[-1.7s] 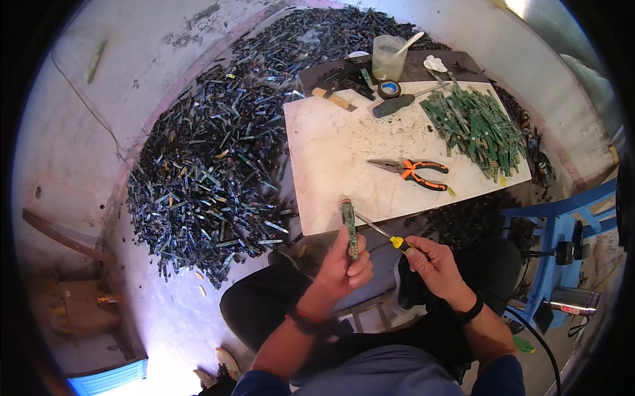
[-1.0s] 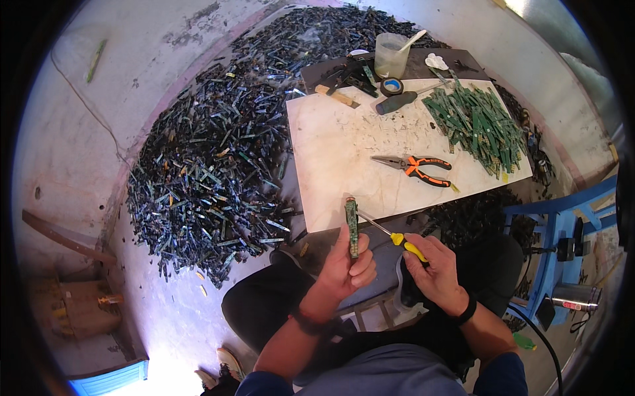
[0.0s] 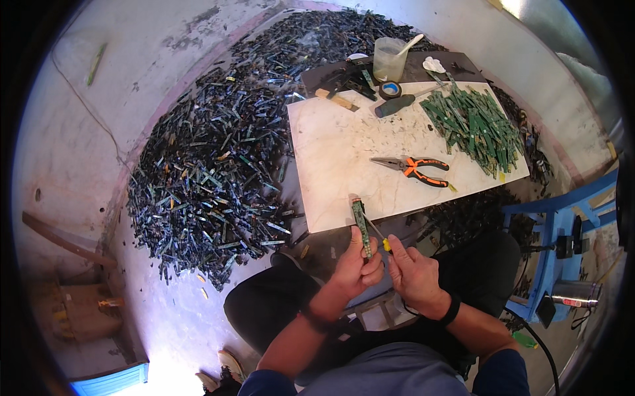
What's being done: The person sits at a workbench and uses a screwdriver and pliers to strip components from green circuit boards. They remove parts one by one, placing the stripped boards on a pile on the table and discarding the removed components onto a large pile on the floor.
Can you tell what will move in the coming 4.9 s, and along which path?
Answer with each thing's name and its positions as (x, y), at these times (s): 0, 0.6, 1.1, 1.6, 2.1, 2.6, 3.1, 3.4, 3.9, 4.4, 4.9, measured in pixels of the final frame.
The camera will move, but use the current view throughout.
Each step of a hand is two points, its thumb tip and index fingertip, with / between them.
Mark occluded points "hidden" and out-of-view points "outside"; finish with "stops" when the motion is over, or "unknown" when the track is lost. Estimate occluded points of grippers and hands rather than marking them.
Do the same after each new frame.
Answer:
yellow and black screwdriver: (386, 244) (389, 246) (398, 242) (395, 246) (400, 246) (380, 178) stops
green circuit board strip: (362, 229) (365, 231) (367, 230) (376, 230) (366, 230) (360, 227) (373, 238) (376, 250) (364, 263) (366, 261) (367, 252)
left hand: (352, 227)/(365, 256) (356, 230)/(368, 259) (355, 228)/(364, 260) (364, 229)/(372, 260) (356, 228)/(366, 259) (351, 226)/(360, 259) (361, 230)/(370, 262) (365, 236)/(370, 267) (372, 254)/(371, 273) (381, 258)/(375, 277) (381, 258)/(369, 285)
right hand: (391, 259)/(393, 238) (392, 255)/(388, 236) (409, 245)/(395, 237) (394, 255)/(392, 235) (404, 255)/(398, 235) (395, 191)/(387, 171) (379, 235)/(368, 212) (389, 236)/(376, 221) (380, 260)/(376, 241) (382, 259)/(380, 244) (382, 258)/(380, 245)

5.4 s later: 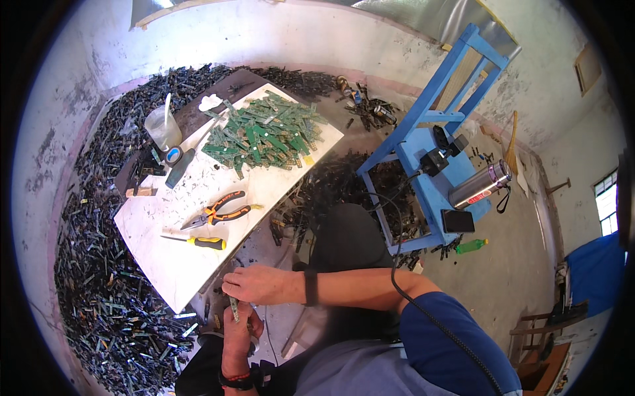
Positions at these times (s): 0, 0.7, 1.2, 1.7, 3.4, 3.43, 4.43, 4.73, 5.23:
left hand: (243, 299)/(253, 323) (251, 302)/(257, 323) (252, 303)/(256, 317) (250, 302)/(255, 322) (253, 302)/(258, 323) stops
right hand: (244, 297)/(231, 289) (245, 298)/(233, 289) (245, 301)/(233, 290) (246, 298)/(239, 290) (247, 299)/(238, 292) (247, 299)/(237, 292) (245, 298)/(240, 292) (245, 298)/(241, 293) (248, 302)/(244, 296)

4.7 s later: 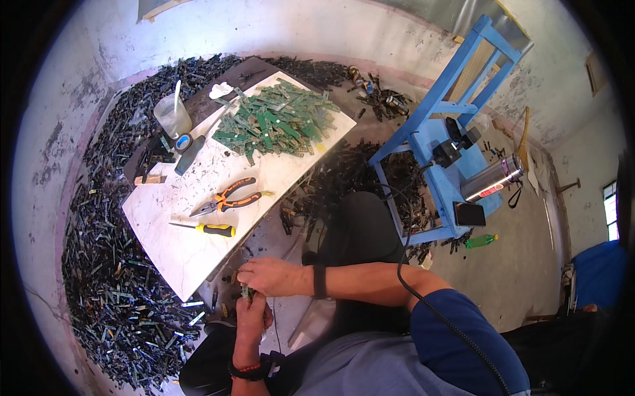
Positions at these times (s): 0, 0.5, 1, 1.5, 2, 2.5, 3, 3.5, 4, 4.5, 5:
green circuit board strip: (245, 291) (249, 299) (247, 291) (248, 289) (250, 297) (261, 292) (256, 259) (276, 308) (265, 266) (259, 251) (253, 254)
black plastic strip casing: hidden hidden hidden hidden hidden hidden (259, 290) (272, 305) (265, 294) (260, 290) (258, 290)
left hand: (261, 291)/(266, 312) (264, 293)/(268, 313) (259, 289)/(263, 313) (260, 293)/(264, 315) (267, 301)/(268, 320) (270, 292)/(272, 314) (271, 290)/(275, 314) (279, 298)/(285, 313) (278, 295)/(281, 313) (274, 293)/(277, 314) (271, 292)/(274, 315)
right hand: (253, 287)/(248, 282) (255, 290)/(252, 284) (252, 286)/(247, 281) (255, 286)/(250, 281) (263, 292)/(259, 287) (266, 285)/(253, 280) (253, 273)/(253, 276) (272, 295)/(260, 292) (263, 282)/(257, 280) (254, 270)/(256, 272) (247, 271)/(249, 270)

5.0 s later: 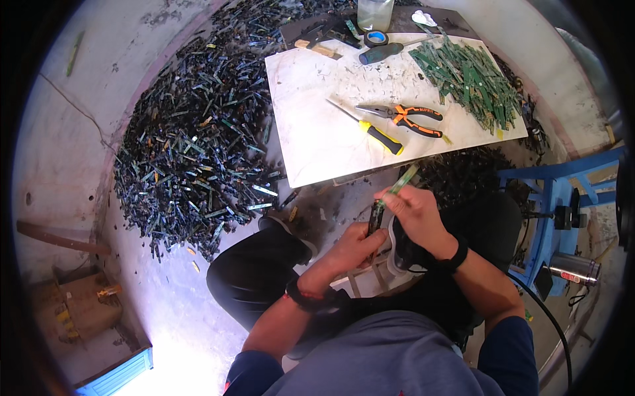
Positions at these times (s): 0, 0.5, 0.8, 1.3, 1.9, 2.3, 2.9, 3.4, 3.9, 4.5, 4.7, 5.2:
orange and black pliers: (401, 115) (401, 115) (401, 115) (401, 115) (401, 115) (401, 115) (401, 115) (401, 115) (403, 116) (411, 191) (409, 206) (401, 209)
green circuit board strip: (399, 184) (415, 164) (412, 169) (379, 201) (415, 187) (374, 232) (382, 210) (381, 216) (362, 201) stops
left hand: (386, 230)/(372, 254) (385, 231)/(371, 257) (384, 230)/(369, 258) (392, 253)/(379, 262) (362, 208)/(370, 240) (355, 207)/(370, 245) (372, 220)/(372, 250) (378, 223)/(374, 249) (362, 209)/(364, 238) (357, 206)/(360, 235) stops
right hand: (386, 197)/(383, 197) (416, 166)/(401, 175) (408, 176)/(394, 184) (376, 218)/(383, 225) (417, 204)/(424, 208) (394, 230)/(389, 222) (399, 199)/(385, 192) (389, 199)/(386, 202) (415, 133)/(418, 106) (420, 224)/(403, 213) (421, 234)/(403, 217) (418, 236)/(404, 207)

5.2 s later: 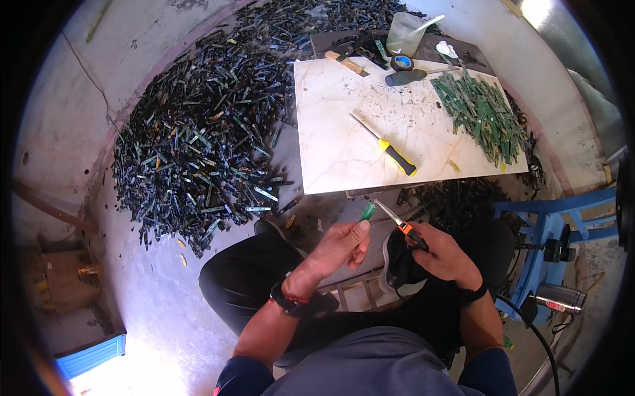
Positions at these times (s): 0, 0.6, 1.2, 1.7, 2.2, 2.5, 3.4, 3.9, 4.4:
orange and black pliers: (405, 228) (407, 226) (404, 243) (453, 162) (438, 141) stops
green circuit board strip: (366, 215) (366, 217) (361, 217) (366, 219) (354, 225) (366, 241) (374, 206) (351, 191) (350, 189)
left hand: (365, 221)/(362, 251) (365, 224)/(359, 252) (362, 224)/(350, 253) (361, 224)/(352, 258) (346, 212)/(349, 252) (361, 219)/(362, 258) (362, 221)/(363, 248) (343, 206)/(351, 235) (342, 207)/(349, 236)
right hand: (418, 254)/(407, 226) (420, 249)/(415, 222) (408, 267)/(405, 262) (446, 184)/(458, 174) (438, 164)/(444, 153) (378, 220)/(372, 214) (407, 159)/(404, 159) (445, 15)/(457, 17) (439, 13)/(442, 24)

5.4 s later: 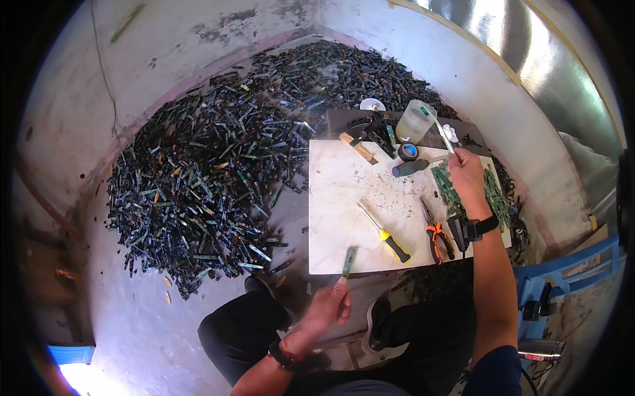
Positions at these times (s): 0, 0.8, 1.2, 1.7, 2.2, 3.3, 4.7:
pale green toothbrush: (442, 133) (425, 187) (373, 280) (375, 275) (380, 266) (375, 274) (370, 277)
left hand: (343, 279)/(347, 306) (341, 277)/(344, 303) (337, 273)/(345, 299) (334, 274)/(340, 298) (327, 272)/(336, 297) (332, 271)/(338, 294) (322, 268)/(332, 287)
right hand: (453, 153)/(450, 160) (445, 217)/(437, 219) (399, 300)/(397, 298) (397, 292)/(394, 291) stops

